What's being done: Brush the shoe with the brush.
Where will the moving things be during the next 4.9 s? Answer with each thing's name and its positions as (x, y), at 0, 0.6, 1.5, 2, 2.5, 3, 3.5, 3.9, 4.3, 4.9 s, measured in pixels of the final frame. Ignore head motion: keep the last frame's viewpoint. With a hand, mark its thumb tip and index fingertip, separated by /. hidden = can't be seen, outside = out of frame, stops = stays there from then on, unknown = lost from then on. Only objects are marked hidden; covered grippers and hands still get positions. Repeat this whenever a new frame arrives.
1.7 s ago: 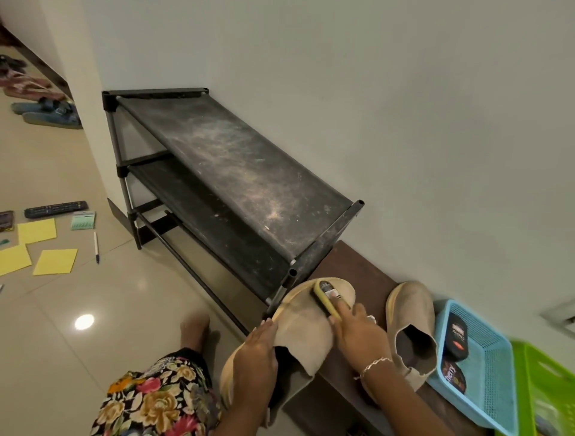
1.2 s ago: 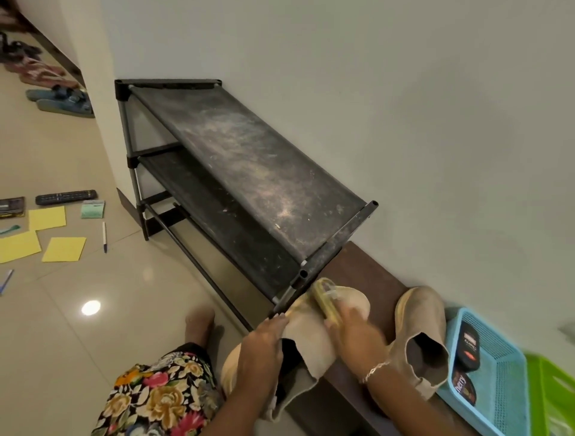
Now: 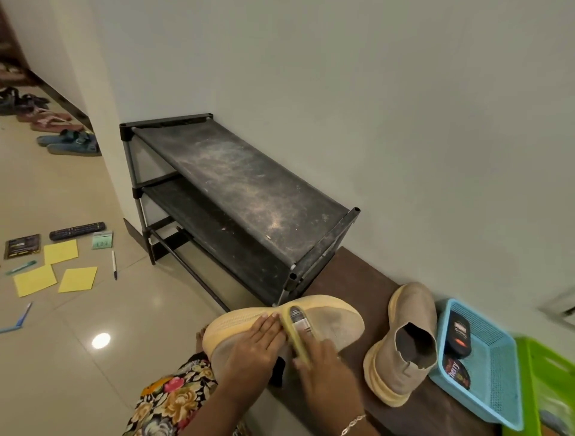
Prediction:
yellow shoe brush with black bristles: (299, 333) (351, 310) (295, 334) (302, 329) (326, 324) (332, 323) (336, 321) (277, 333) (317, 323) (315, 326)
left hand: (272, 353)/(284, 330) (270, 349)/(279, 326) (275, 340)/(281, 321) (269, 336)/(278, 322) (265, 332)/(274, 319) (265, 334)/(276, 320) (266, 323)/(274, 314) (259, 324)/(265, 322) (264, 319)/(273, 309) (260, 320)/(270, 308)
right hand: (297, 350)/(303, 314) (343, 323)/(355, 300) (290, 360)/(294, 321) (295, 347)/(302, 317) (324, 341)/(331, 313) (330, 340)/(337, 312) (334, 335)/(343, 311) (265, 361)/(268, 329) (311, 336)/(326, 315) (310, 343)/(320, 317)

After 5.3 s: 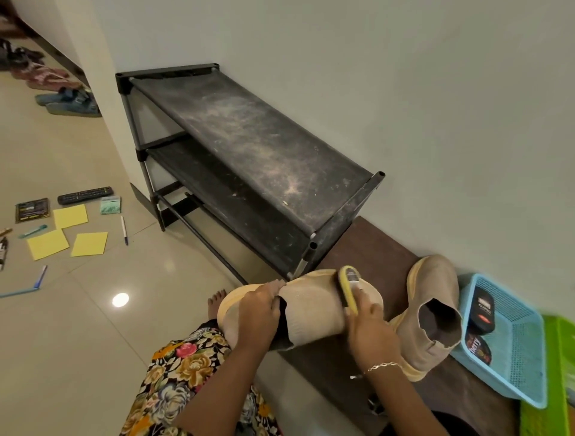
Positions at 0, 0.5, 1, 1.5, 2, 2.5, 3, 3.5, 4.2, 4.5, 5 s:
beige slip-on shoe: (298, 311) (296, 311) (305, 308) (309, 302) (309, 302) (317, 297) (319, 302) (318, 303) (312, 302) (307, 300) (317, 310)
yellow shoe brush with black bristles: (350, 290) (369, 287) (351, 290) (360, 278) (346, 285) (311, 310) (371, 320) (367, 325) (331, 316) (351, 293) (355, 271)
left hand: (271, 292)/(283, 280) (271, 289)/(284, 280) (269, 286)/(281, 277) (274, 275)/(283, 264) (274, 281)/(284, 273) (275, 280)/(282, 274) (320, 323)/(306, 328) (328, 342)/(315, 332) (289, 298)/(291, 302) (286, 282)/(281, 284) (301, 284)/(306, 293)
right hand: (350, 304)/(358, 280) (361, 298)/(372, 275) (346, 304)/(351, 275) (360, 288)/(362, 265) (345, 299)/(347, 271) (314, 338)/(305, 303) (376, 329)/(374, 304) (366, 332)/(371, 310) (339, 357)/(339, 304) (347, 308)/(355, 279) (350, 284)/(363, 255)

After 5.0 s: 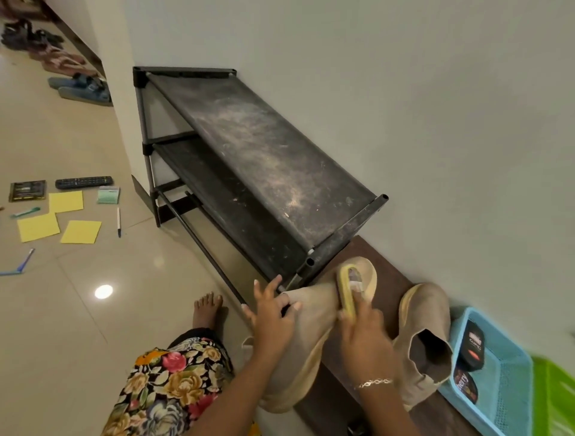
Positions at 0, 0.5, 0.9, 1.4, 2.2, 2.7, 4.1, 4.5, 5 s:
beige slip-on shoe: (307, 328) (301, 331) (301, 332) (302, 328) (306, 326) (302, 326) (294, 328) (300, 326) (298, 324)
yellow shoe brush with black bristles: (350, 292) (315, 313) (311, 321) (326, 314) (362, 297) (361, 304) (326, 325) (332, 313) (374, 289)
left hand: (294, 299)/(298, 310) (290, 284)/(290, 271) (298, 284)/(298, 274) (277, 287)/(299, 287) (312, 312)/(315, 313) (303, 324)/(310, 315) (299, 320)/(311, 305) (308, 324)/(319, 300) (300, 317)/(311, 295)
right hand: (344, 305)/(360, 276) (302, 339)/(307, 300) (297, 343)/(298, 314) (318, 337)/(324, 307) (362, 307)/(365, 281) (358, 317)/(365, 294) (323, 347)/(321, 323) (330, 327)/(334, 307) (367, 297)/(375, 278)

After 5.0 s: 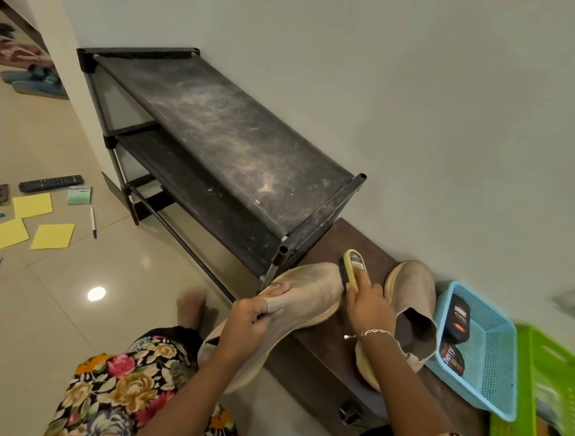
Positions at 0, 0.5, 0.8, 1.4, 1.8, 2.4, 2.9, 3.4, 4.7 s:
beige slip-on shoe: (277, 315) (279, 315) (278, 314) (279, 306) (272, 309) (271, 302) (273, 305) (272, 313) (330, 361)
yellow shoe brush with black bristles: (356, 271) (365, 275) (353, 323) (282, 317) (314, 274) (272, 318) (256, 342) (294, 305) (397, 376)
left hand: (279, 306)/(289, 284) (277, 301)/(286, 289) (266, 289)/(273, 304) (268, 286)/(284, 287) (261, 261)/(262, 297) (237, 258)/(270, 260) (234, 256)/(279, 274) (250, 259)/(275, 268) (298, 296)/(330, 331)
right hand: (349, 280)/(357, 260) (358, 282)/(365, 263) (346, 319)/(362, 310) (282, 337)/(280, 311) (310, 292)/(320, 255) (269, 339)/(270, 317) (259, 381)/(253, 325) (289, 327)/(295, 296) (405, 376)/(406, 348)

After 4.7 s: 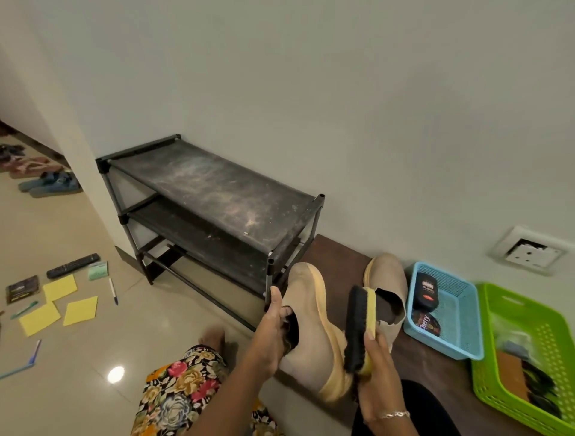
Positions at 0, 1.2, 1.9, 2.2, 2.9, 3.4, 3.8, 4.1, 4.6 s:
beige slip-on shoe: (311, 331) (325, 311) (314, 283) (310, 275) (308, 268) (318, 270) (322, 263) (308, 273) (308, 270)
yellow shoe brush with black bristles: (360, 330) (370, 321) (364, 299) (360, 287) (328, 251) (343, 247) (358, 236) (325, 252) (333, 240)
left hand: (277, 288)/(311, 313) (343, 351)/(330, 264) (329, 319)/(323, 247) (326, 296)/(316, 236) (321, 265)/(301, 220) (351, 285)/(310, 232) (340, 285)/(297, 227) (330, 291)/(281, 236) (327, 289)/(284, 240)
right hand: (362, 326)/(366, 311) (376, 309)/(369, 304) (369, 292)/(364, 286) (368, 281)/(365, 274) (329, 269)/(336, 236) (348, 271)/(342, 231) (358, 249)/(359, 221) (333, 273)/(320, 241) (342, 254)/(327, 227)

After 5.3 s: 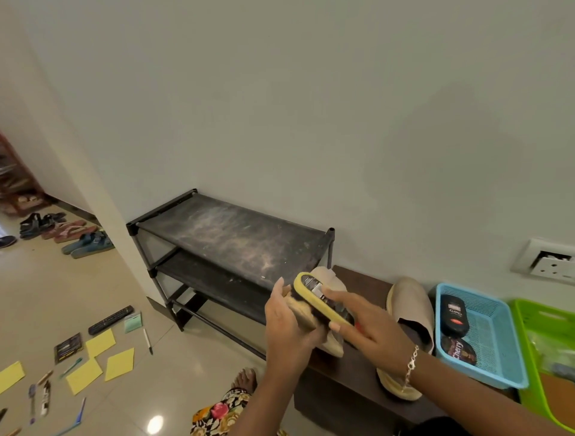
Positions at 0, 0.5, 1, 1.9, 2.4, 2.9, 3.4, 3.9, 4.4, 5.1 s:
beige slip-on shoe: (316, 316) (318, 311) (321, 306) (313, 316) (302, 312) (297, 317) (292, 316) (296, 318) (295, 323) (301, 331)
yellow shoe brush with black bristles: (322, 301) (343, 295) (351, 277) (313, 302) (328, 303) (340, 324) (326, 331) (331, 332) (319, 319) (320, 332)
left hand: (332, 328)/(283, 277) (341, 330)/(293, 273) (336, 327)/(289, 272) (320, 327)/(299, 295) (321, 332)/(286, 302) (301, 330)/(267, 307) (291, 340)/(267, 289) (286, 362)/(292, 307) (276, 360)/(281, 318) (275, 379)/(283, 330)
right hand: (329, 323)/(318, 290) (344, 304)/(336, 284) (351, 286)/(349, 270) (318, 324)/(311, 301) (324, 321)/(323, 303) (335, 328)/(336, 318) (324, 334)/(323, 328) (329, 333)/(328, 329) (316, 323)/(314, 314) (321, 336)/(318, 328)

